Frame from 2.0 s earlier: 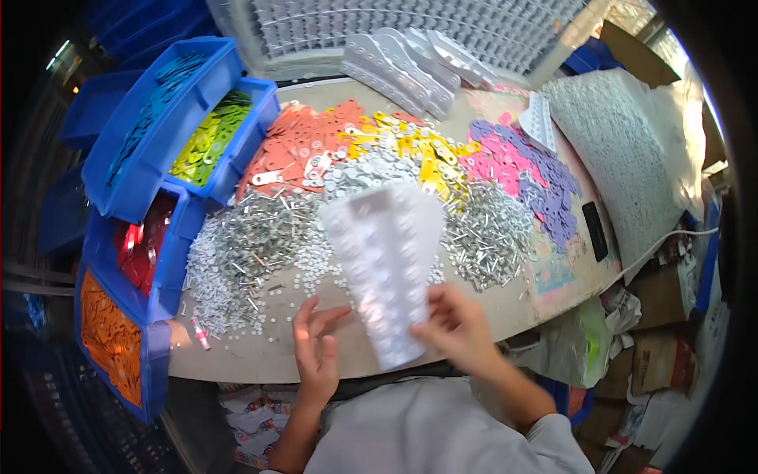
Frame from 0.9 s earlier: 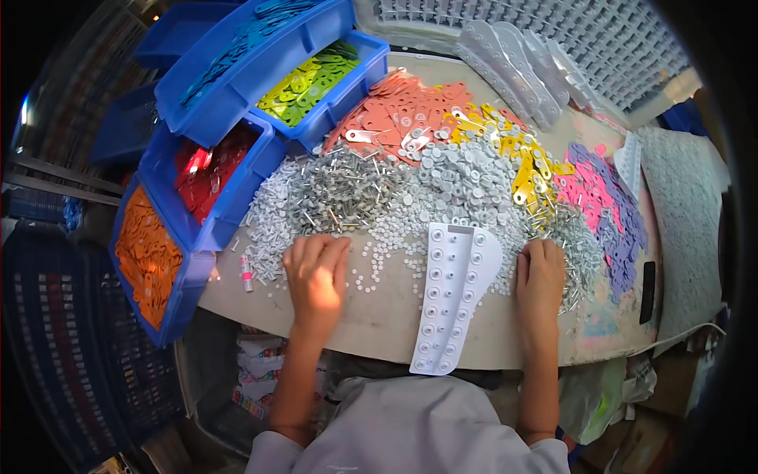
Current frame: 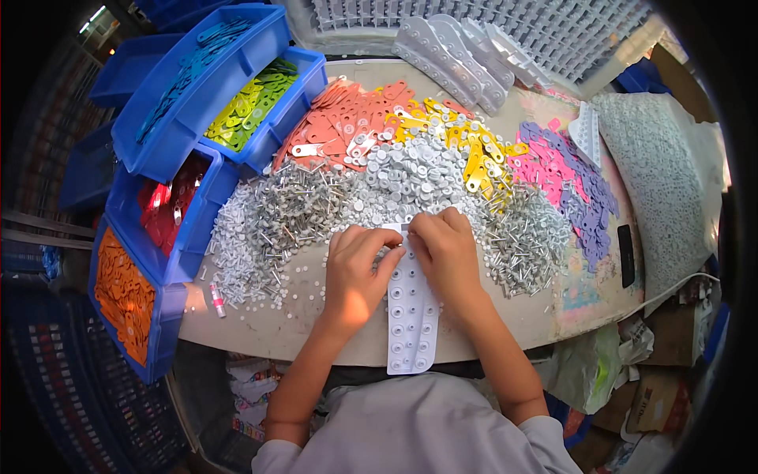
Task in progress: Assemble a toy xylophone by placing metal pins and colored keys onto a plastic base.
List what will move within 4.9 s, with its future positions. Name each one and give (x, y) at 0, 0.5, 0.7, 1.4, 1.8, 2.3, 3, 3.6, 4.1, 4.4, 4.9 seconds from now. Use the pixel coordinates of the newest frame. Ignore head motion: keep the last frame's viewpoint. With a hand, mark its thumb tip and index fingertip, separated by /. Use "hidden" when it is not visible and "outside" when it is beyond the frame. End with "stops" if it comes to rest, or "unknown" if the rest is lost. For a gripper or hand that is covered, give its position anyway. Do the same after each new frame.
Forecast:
left hand: (399, 251)/(395, 242) (412, 250)/(408, 242) (416, 259)/(412, 252) (276, 260)/(276, 251) (278, 259)/(278, 253) (339, 279)/(338, 268) (415, 287)/(412, 280) (373, 293)/(369, 285) (266, 298)/(266, 293) (269, 299)/(268, 295) (369, 325)/(364, 318)
right hand: (418, 241)/(416, 232) (510, 232)/(516, 212) (507, 235)/(514, 218) (508, 243)/(509, 236) (423, 279)/(423, 273) (499, 245)/(503, 219) (524, 243)/(527, 240) (495, 263)/(488, 256) (435, 301)/(442, 291) (424, 304)/(430, 293) (471, 289)/(472, 278)

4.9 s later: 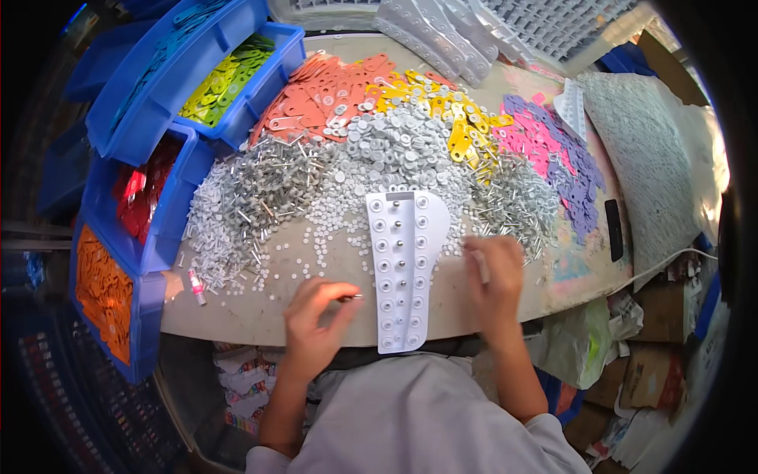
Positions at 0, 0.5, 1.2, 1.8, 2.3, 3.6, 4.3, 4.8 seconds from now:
left hand: (357, 303)/(352, 295) (401, 297)/(398, 292) (348, 295)/(341, 297) (245, 282)/(242, 282) (253, 274)/(251, 271) (403, 349)/(407, 339) (363, 198)/(360, 195) (360, 197)/(361, 192)
right hand: (462, 262)/(463, 250) (492, 251)/(493, 241) (453, 305)/(453, 299) (422, 324)/(416, 316) (441, 303)/(442, 288) (436, 301)/(429, 279) (444, 218)/(444, 207) (439, 195)/(441, 189)

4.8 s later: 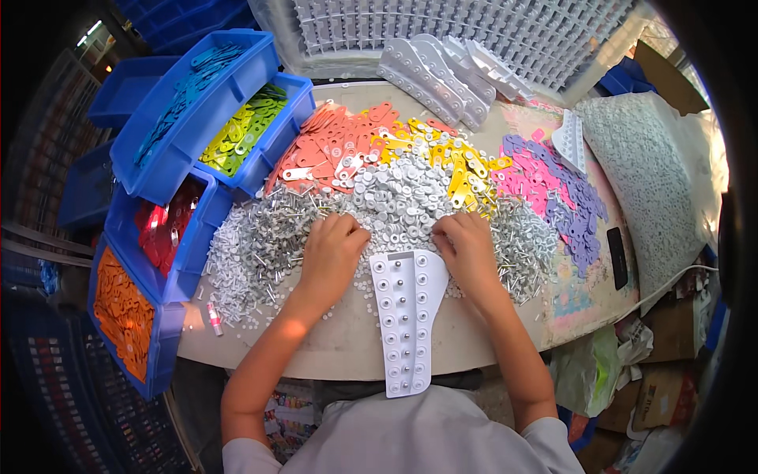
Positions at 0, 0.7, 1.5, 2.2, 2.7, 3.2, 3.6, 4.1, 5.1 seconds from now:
left hand: (365, 243)/(366, 238) (372, 259)/(371, 251) (379, 272)/(379, 264) (335, 260)/(331, 235) (351, 267)/(353, 252) (369, 266)/(372, 248) (371, 270)/(375, 262) (411, 255)/(414, 249) (365, 305)/(371, 294)
right hand: (439, 239)/(440, 233) (427, 265)/(426, 256) (426, 263)/(427, 258) (540, 316)/(534, 298) outside (479, 271)/(474, 249) (457, 267)/(456, 259) (455, 259)/(457, 254) (459, 306)/(458, 298)

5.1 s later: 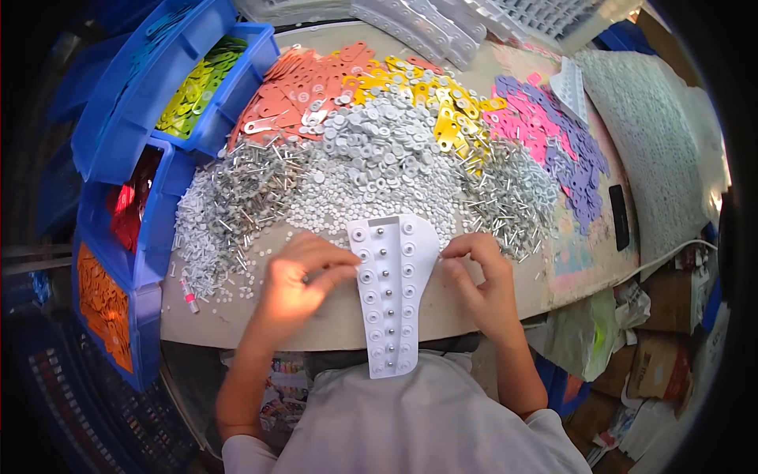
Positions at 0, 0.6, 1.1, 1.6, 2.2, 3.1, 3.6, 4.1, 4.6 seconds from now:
left hand: (343, 267)/(349, 254) (366, 255)/(364, 247) (363, 256)/(362, 243) (324, 179)/(319, 175) (370, 283)/(372, 276) (369, 281)/(371, 267) (368, 281)/(372, 271) (325, 231)/(330, 221) (323, 169)/(325, 165)
right hand: (451, 264)/(450, 255) (419, 248)/(420, 243) (414, 252)/(417, 244) (427, 198)/(430, 193) (436, 235)/(436, 227) (421, 275)/(411, 263) (416, 273)/(412, 263) (412, 270)/(410, 260) (431, 255)/(430, 245)

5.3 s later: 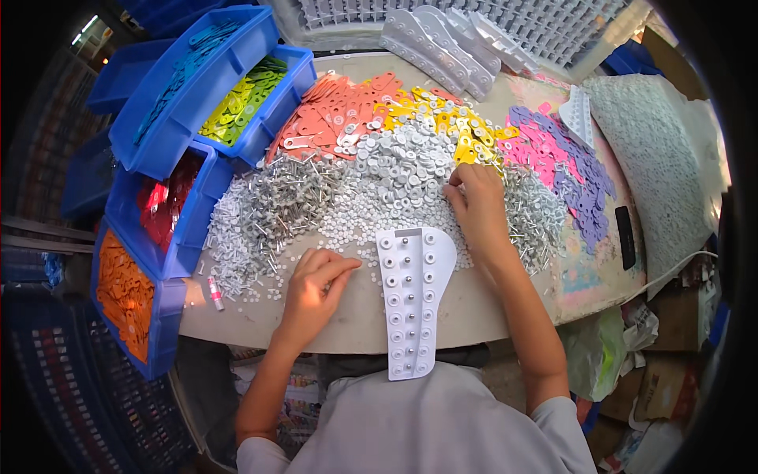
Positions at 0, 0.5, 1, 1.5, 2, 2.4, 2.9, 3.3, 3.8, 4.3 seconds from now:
small white plastic washer: hidden hidden hidden hidden hidden hidden hidden (351, 202) (327, 269) (366, 312)
left hand: (350, 274)/(356, 263) (361, 292)/(368, 279) (347, 290)/(348, 281) (397, 306)/(399, 298) (395, 302)/(390, 295) (395, 215)/(386, 212) (394, 212)/(387, 209) (358, 209)/(356, 207) (329, 272)/(326, 269) (361, 309)/(360, 307)
right hand: (453, 189)/(460, 185) (437, 300)/(439, 294) (435, 299)/(439, 294) (435, 300)/(440, 296) (434, 299)/(440, 295) (462, 284)/(464, 279) (430, 215)/(430, 208) (424, 213)/(423, 211) (469, 280)/(467, 273) (436, 316)/(436, 310)

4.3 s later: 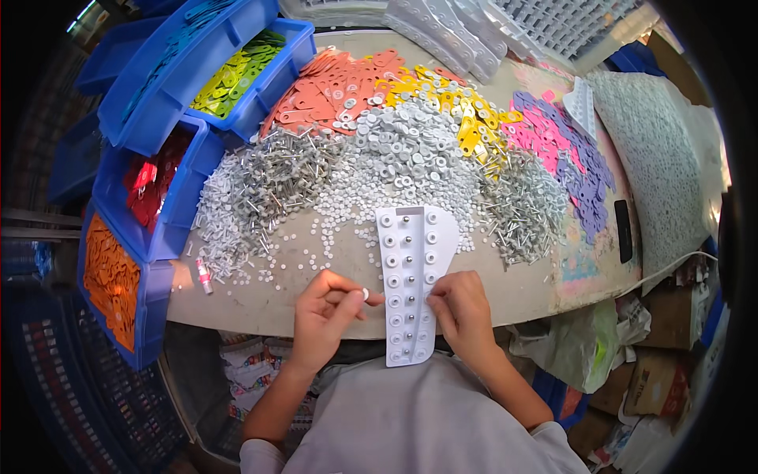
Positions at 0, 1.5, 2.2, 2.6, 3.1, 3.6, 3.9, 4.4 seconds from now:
small white plastic washer: (364, 294) (394, 298) stops
left hand: (358, 292)/(356, 289) (405, 198)/(405, 193) (390, 321)/(392, 316) (395, 323)/(395, 318) (397, 324)/(397, 315) (386, 185)/(383, 180) (384, 181)/(383, 175) (366, 273)/(368, 266)
right hand: (434, 299)/(435, 293) (481, 227)/(482, 219) (459, 228)/(463, 221) (429, 321)/(430, 316) (425, 319)/(431, 310) (450, 183)/(450, 176) (449, 179)/(449, 173) (441, 329)/(439, 322)

